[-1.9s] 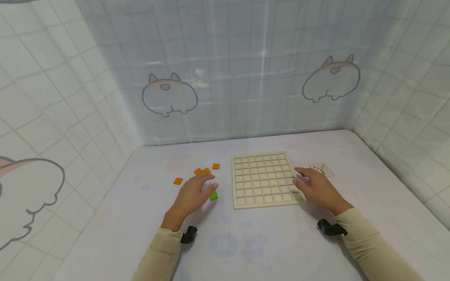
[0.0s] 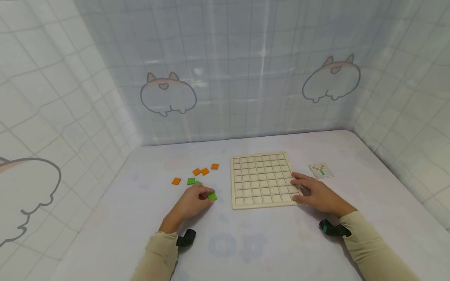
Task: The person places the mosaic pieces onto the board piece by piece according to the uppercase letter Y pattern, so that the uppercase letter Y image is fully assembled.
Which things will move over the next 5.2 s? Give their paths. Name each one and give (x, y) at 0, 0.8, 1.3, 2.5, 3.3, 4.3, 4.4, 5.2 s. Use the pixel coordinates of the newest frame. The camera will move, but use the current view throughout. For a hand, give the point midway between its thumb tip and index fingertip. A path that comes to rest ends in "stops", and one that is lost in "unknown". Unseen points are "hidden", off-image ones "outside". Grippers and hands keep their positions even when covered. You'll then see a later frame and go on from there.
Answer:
green square mosaic tile: (212, 196) (211, 194) (211, 193) (246, 184) (265, 188) stops
left hand: (208, 199) (205, 198) (205, 192) (240, 187) (260, 189) (261, 191) stops

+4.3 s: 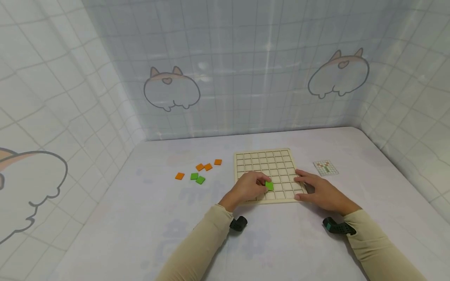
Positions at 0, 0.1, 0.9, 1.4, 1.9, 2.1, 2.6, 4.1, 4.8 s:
left hand: (264, 188) (264, 188) (265, 189) (264, 190) (263, 190) (262, 190) (263, 184) (194, 173) (189, 179)

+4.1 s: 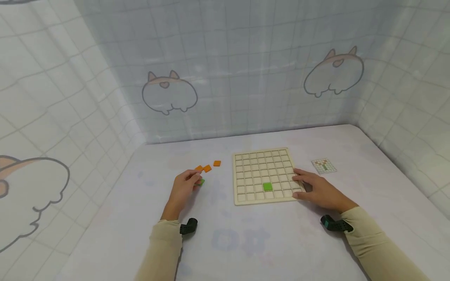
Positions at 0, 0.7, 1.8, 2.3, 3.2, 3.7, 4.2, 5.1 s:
green square mosaic tile: (200, 182) (200, 182) (200, 181) (200, 181) (199, 181) (201, 179) (207, 177) (227, 175)
left hand: (194, 174) (189, 181) (192, 182) (193, 181) (193, 182) (195, 180) (199, 176) (221, 176)

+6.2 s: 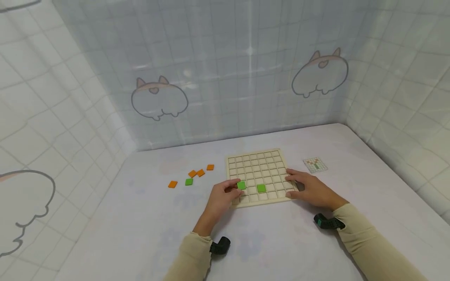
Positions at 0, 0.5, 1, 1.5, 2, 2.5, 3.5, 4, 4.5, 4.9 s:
green square mosaic tile: (241, 185) (246, 183) (252, 180) (256, 179) (257, 180) stops
left hand: (235, 187) (240, 185) (245, 181) (249, 181) stops

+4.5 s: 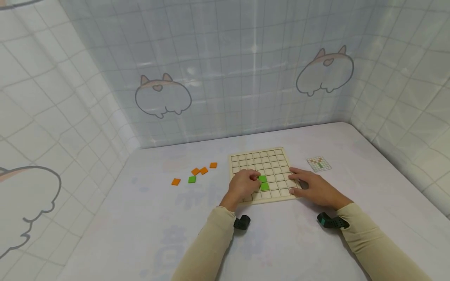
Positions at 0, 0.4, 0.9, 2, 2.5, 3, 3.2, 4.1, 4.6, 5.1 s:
left hand: (255, 180) (255, 180) (255, 180) (255, 180) (252, 177) (242, 171) (227, 171) (183, 177) stops

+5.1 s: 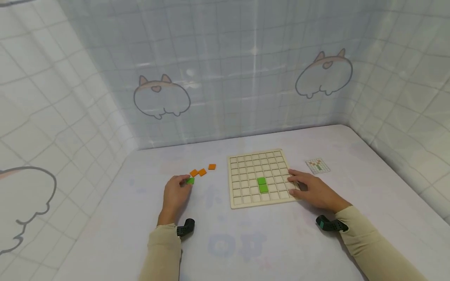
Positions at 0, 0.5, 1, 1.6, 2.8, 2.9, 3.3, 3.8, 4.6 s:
green square mosaic tile: (191, 181) (191, 181) (191, 181) (192, 181) (197, 177) (200, 178) (201, 178) (207, 179) (227, 176)
left hand: (183, 182) (183, 181) (183, 183) (183, 182) (190, 179) (192, 178) (194, 179) (202, 180) (221, 177)

